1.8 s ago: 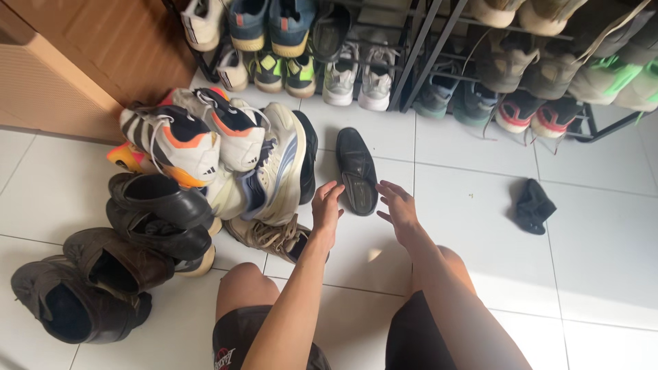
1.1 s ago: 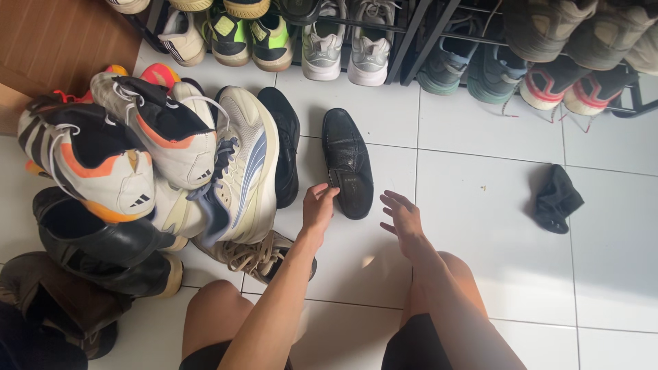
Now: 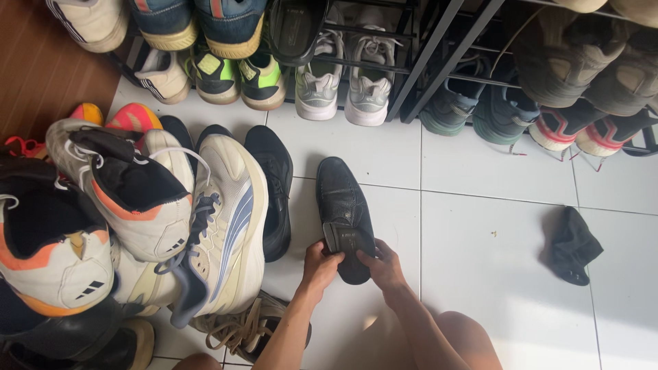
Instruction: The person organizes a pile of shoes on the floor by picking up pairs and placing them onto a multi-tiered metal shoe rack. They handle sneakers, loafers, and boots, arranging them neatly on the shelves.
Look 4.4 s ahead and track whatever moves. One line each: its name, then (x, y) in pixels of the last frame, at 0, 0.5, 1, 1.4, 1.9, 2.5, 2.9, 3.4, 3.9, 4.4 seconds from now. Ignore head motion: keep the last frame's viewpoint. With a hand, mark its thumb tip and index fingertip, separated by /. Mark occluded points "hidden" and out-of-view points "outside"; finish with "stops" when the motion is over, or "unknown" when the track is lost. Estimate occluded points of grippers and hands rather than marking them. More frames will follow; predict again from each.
black leather backless slip-on shoe: (344, 218) (337, 234) (356, 232) (364, 239) (373, 253) (366, 203) (376, 137) (378, 66) (367, 28) (366, 11)
left hand: (342, 253)/(340, 245) (334, 269)/(336, 259) (346, 274)/(345, 255) (348, 288)/(345, 261) (353, 297)/(347, 263) (362, 276)/(341, 223) (359, 216)/(341, 175) (361, 133)/(348, 105) (350, 89)/(343, 71) (343, 73)/(323, 73)
right hand: (359, 250)/(364, 239) (354, 267)/(359, 255) (374, 286)/(375, 265) (405, 331)/(396, 287) outside/(386, 329) (386, 290)/(368, 271) (386, 215)/(367, 209) (384, 131)/(369, 134) (372, 84)/(361, 93) (367, 65)/(372, 80)

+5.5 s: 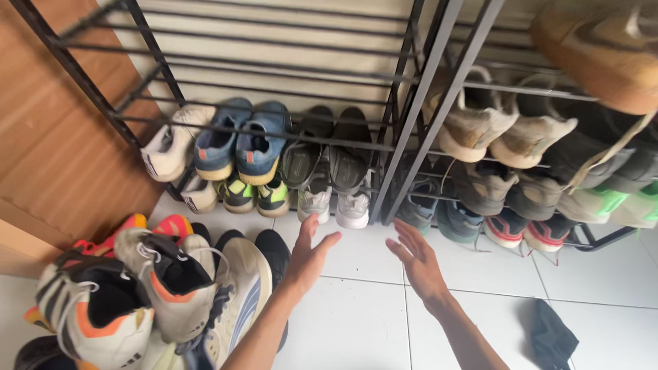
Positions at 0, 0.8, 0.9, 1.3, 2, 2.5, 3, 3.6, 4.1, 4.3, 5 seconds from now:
white and orange Adidas sneaker: (170, 277) (170, 277) (170, 277) (170, 277) (170, 277) (170, 277) (170, 277) (188, 254) (203, 247) (193, 224) (313, 298)
left hand: (336, 231)/(314, 211) outside/(313, 304) outside/(310, 320) outside/(268, 357) outside outside outside/(123, 358) (156, 252)/(133, 241) (187, 247)/(167, 237) (176, 233)/(165, 223) (280, 320)/(267, 267)
right hand: (388, 242)/(395, 221) outside/(446, 319) outside/(440, 335) outside/(438, 359) outside/(386, 364) outside/(324, 333) (256, 327)/(263, 295) (204, 250)/(214, 235) (207, 244)/(215, 234) (208, 230)/(220, 215) (338, 326)/(356, 285)

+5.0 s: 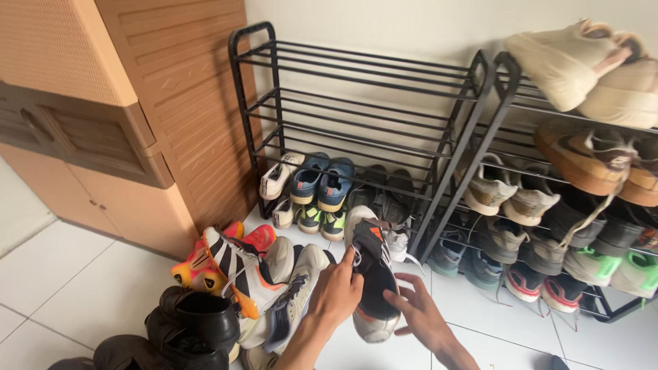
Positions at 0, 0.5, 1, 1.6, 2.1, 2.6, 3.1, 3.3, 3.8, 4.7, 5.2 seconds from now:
white and orange Adidas sneaker: (372, 272) (406, 247) (413, 187) (413, 167) (417, 167) (418, 169) stops
left hand: (356, 274)/(350, 246) (390, 244)/(387, 223) (400, 187)/(396, 172) (407, 183)/(401, 167) (405, 187)/(403, 166) (406, 190)/(399, 166) (361, 215)/(351, 189) (336, 227)/(326, 203) (260, 255)/(248, 235) (272, 288)/(254, 271) (268, 268)/(228, 255)
right hand: (387, 291)/(397, 277) (401, 307)/(431, 252) (403, 218)/(418, 208) (401, 187)/(416, 174) (401, 185)/(418, 176) (415, 194)/(436, 175) (398, 218)/(411, 195) (374, 227)/(384, 206) (331, 263)/(338, 243) (276, 283)/(285, 268) (268, 297)/(271, 280)

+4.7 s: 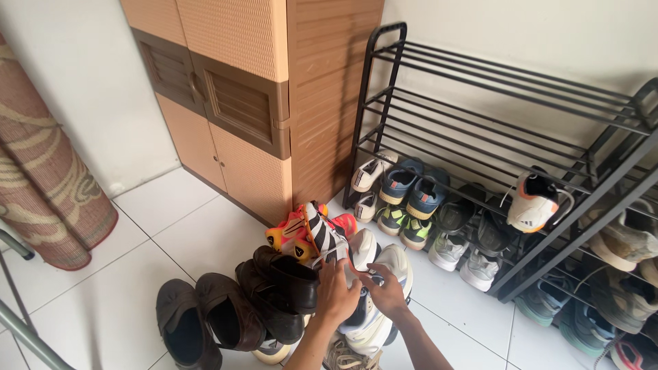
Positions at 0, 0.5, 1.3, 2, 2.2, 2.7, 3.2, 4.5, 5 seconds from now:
white and orange Adidas sneaker: (334, 250) (332, 244) (377, 218) (487, 229) (495, 225) (500, 197) (506, 187) stops
left hand: (357, 279)/(343, 258) (355, 260)/(321, 236) (378, 234)/(354, 207) (480, 241)/(461, 214) (492, 233)/(476, 208) (484, 202)/(483, 190) (490, 186)/(489, 179) (365, 228)/(365, 224) (309, 231)/(307, 224)
right hand: (362, 276)/(370, 264) (347, 286)/(351, 271) (375, 268)/(391, 248) (476, 266)/(497, 251) (483, 255)/(505, 248) (483, 218)/(506, 214) (490, 202)/(515, 193) (378, 225)/(387, 208) (288, 251)/(299, 225)

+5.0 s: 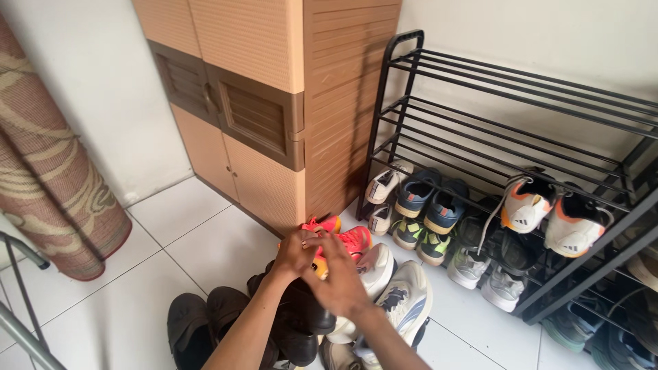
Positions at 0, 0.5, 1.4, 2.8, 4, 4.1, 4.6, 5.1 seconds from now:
black tassel loafer: (303, 304) (303, 304) (294, 287) (348, 246) (460, 211) (467, 206) (485, 193) (485, 188)
left hand: (319, 245)/(317, 238) (281, 256)/(280, 250) (277, 289)/(278, 284) (339, 264)/(321, 237) (453, 221)/(443, 208) (458, 219)/(449, 206) (469, 194)/(469, 195) (467, 184)/(465, 185)
right hand: (299, 269)/(310, 242) (330, 265)/(342, 245) (303, 311)/(314, 300) (355, 307)/(376, 260) (435, 258)/(460, 246) (442, 251)/(467, 242) (461, 220)/(482, 210) (464, 209)/(485, 197)

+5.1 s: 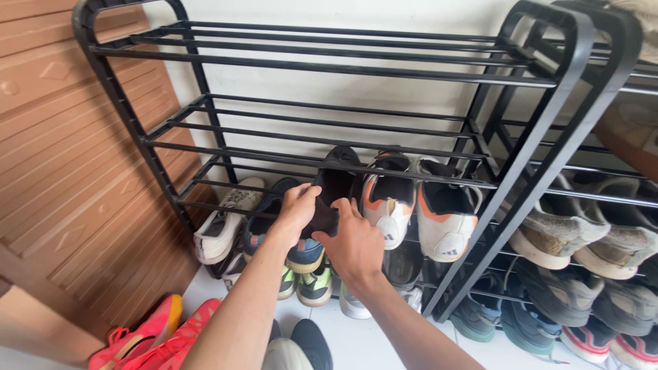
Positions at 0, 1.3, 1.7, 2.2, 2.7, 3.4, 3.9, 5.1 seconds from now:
left hand: (317, 188)/(319, 188) (219, 281)/(196, 238) outside/(61, 345) outside outside outside outside outside
right hand: (314, 237)/(336, 209) (323, 316)/(349, 257) outside/(289, 350) outside outside outside outside outside

